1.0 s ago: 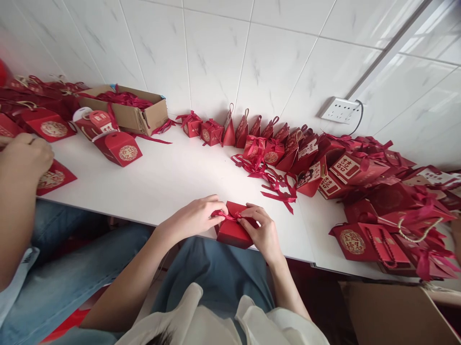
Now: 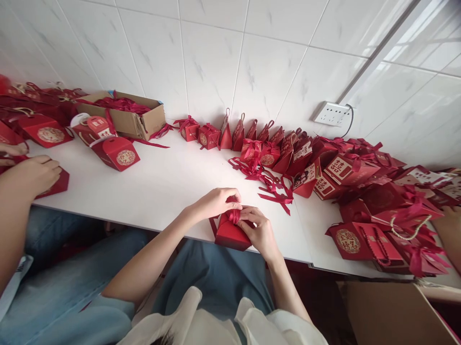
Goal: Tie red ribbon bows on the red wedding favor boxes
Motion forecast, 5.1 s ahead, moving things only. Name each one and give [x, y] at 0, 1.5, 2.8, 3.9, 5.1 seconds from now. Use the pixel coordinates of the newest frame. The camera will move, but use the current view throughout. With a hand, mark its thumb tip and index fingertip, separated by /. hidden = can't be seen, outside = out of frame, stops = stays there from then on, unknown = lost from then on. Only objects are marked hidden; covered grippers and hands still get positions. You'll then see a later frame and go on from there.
left hand: [241, 205]/[239, 207] [235, 213]/[239, 223] [230, 208]/[230, 224] [229, 220]/[226, 227] [228, 227]/[228, 231]
right hand: [238, 219]/[233, 222] [243, 217]/[240, 216] [253, 220]/[246, 221] [244, 225]/[248, 228] [245, 221]/[247, 228]

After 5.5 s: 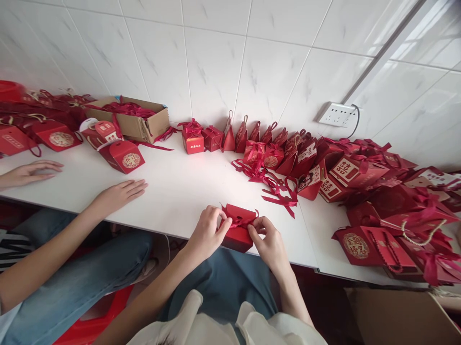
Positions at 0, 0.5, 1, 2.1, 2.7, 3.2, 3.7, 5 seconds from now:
left hand: [227, 218]/[225, 222] [230, 220]/[229, 199] [234, 208]/[240, 198] [227, 216]/[227, 221] [232, 222]/[229, 225] [230, 219]/[227, 227] [230, 220]/[225, 228] [227, 218]/[215, 225]

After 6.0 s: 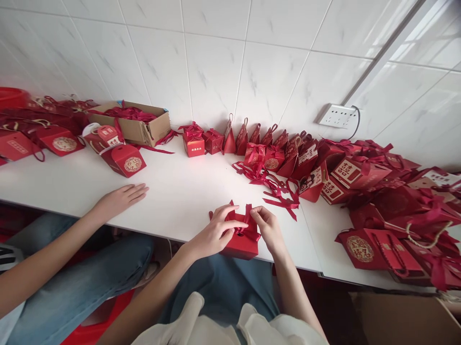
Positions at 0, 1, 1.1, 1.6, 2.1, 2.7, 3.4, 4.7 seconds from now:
red favor box with ribbon bow: [241, 238] [239, 237] [240, 237] [241, 237] [241, 230] [235, 243] [247, 228] [291, 218]
left hand: [231, 229]/[248, 229] [228, 225]/[216, 236] [227, 224]/[216, 234] [229, 224]/[219, 234] [227, 224]/[221, 206] [231, 221]/[233, 221] [231, 231]/[226, 238] [240, 236]/[242, 240]
right hand: [250, 209]/[251, 217] [253, 229]/[265, 244] [255, 228]/[266, 243] [259, 227]/[268, 241] [273, 227]/[261, 231] [241, 277]/[250, 218] [247, 244]/[267, 210] [300, 235]/[319, 211]

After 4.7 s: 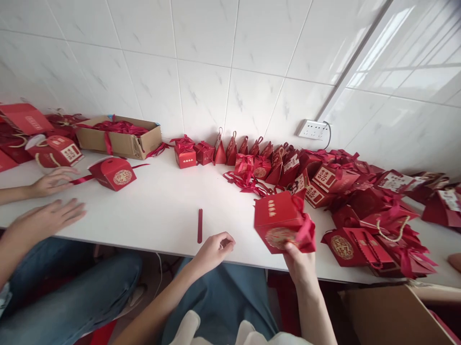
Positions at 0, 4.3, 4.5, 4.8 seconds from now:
short dark red strip: [200, 225] [196, 216] [212, 207] [249, 225]
left hand: [233, 244]/[235, 248] [202, 242]/[200, 225] [213, 230]/[214, 216] [231, 235]/[242, 236]

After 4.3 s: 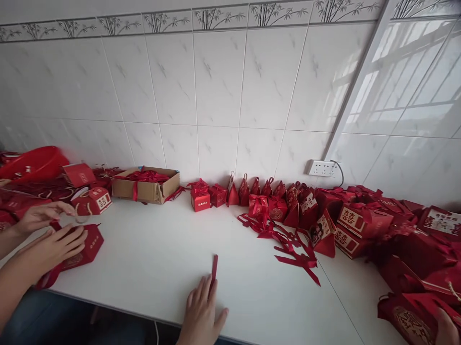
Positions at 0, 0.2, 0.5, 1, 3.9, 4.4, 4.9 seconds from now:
red favor box with ribbon bow: [201, 198] [201, 198] [201, 198] [201, 198] [225, 245] [257, 269] [253, 274]
short dark red strip: [214, 269] [231, 259] [273, 289] [264, 306] hidden hidden hidden
left hand: [220, 307]/[218, 281] [233, 290]/[233, 269] [255, 298]/[269, 300] [251, 287]/[256, 291] [221, 256]/[214, 234] [237, 292]/[232, 282] [240, 263]/[231, 248]

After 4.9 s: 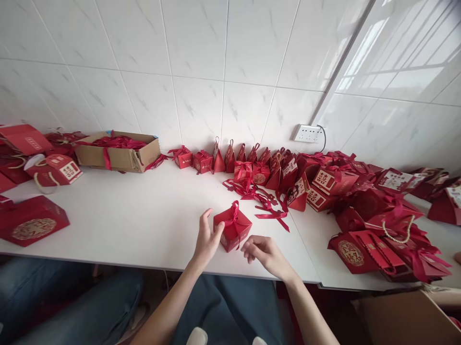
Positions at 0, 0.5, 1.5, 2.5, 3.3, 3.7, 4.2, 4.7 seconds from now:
red favor box with ribbon bow: [233, 228] [233, 228] [234, 231] [229, 238] [231, 234] [233, 235] stops
left hand: [221, 220]/[213, 209] [227, 241]/[226, 231] [172, 204]/[166, 199] [237, 177]/[232, 164] [222, 218]/[219, 218] [225, 230]/[218, 239] [223, 230]/[215, 239] [222, 225]/[215, 237]
right hand: [246, 236]/[244, 246] [242, 205]/[241, 213] [302, 187]/[303, 192] [250, 159]/[246, 166] [243, 227]/[253, 234] [248, 226]/[253, 240] [248, 233]/[251, 234] [257, 225]/[260, 237]

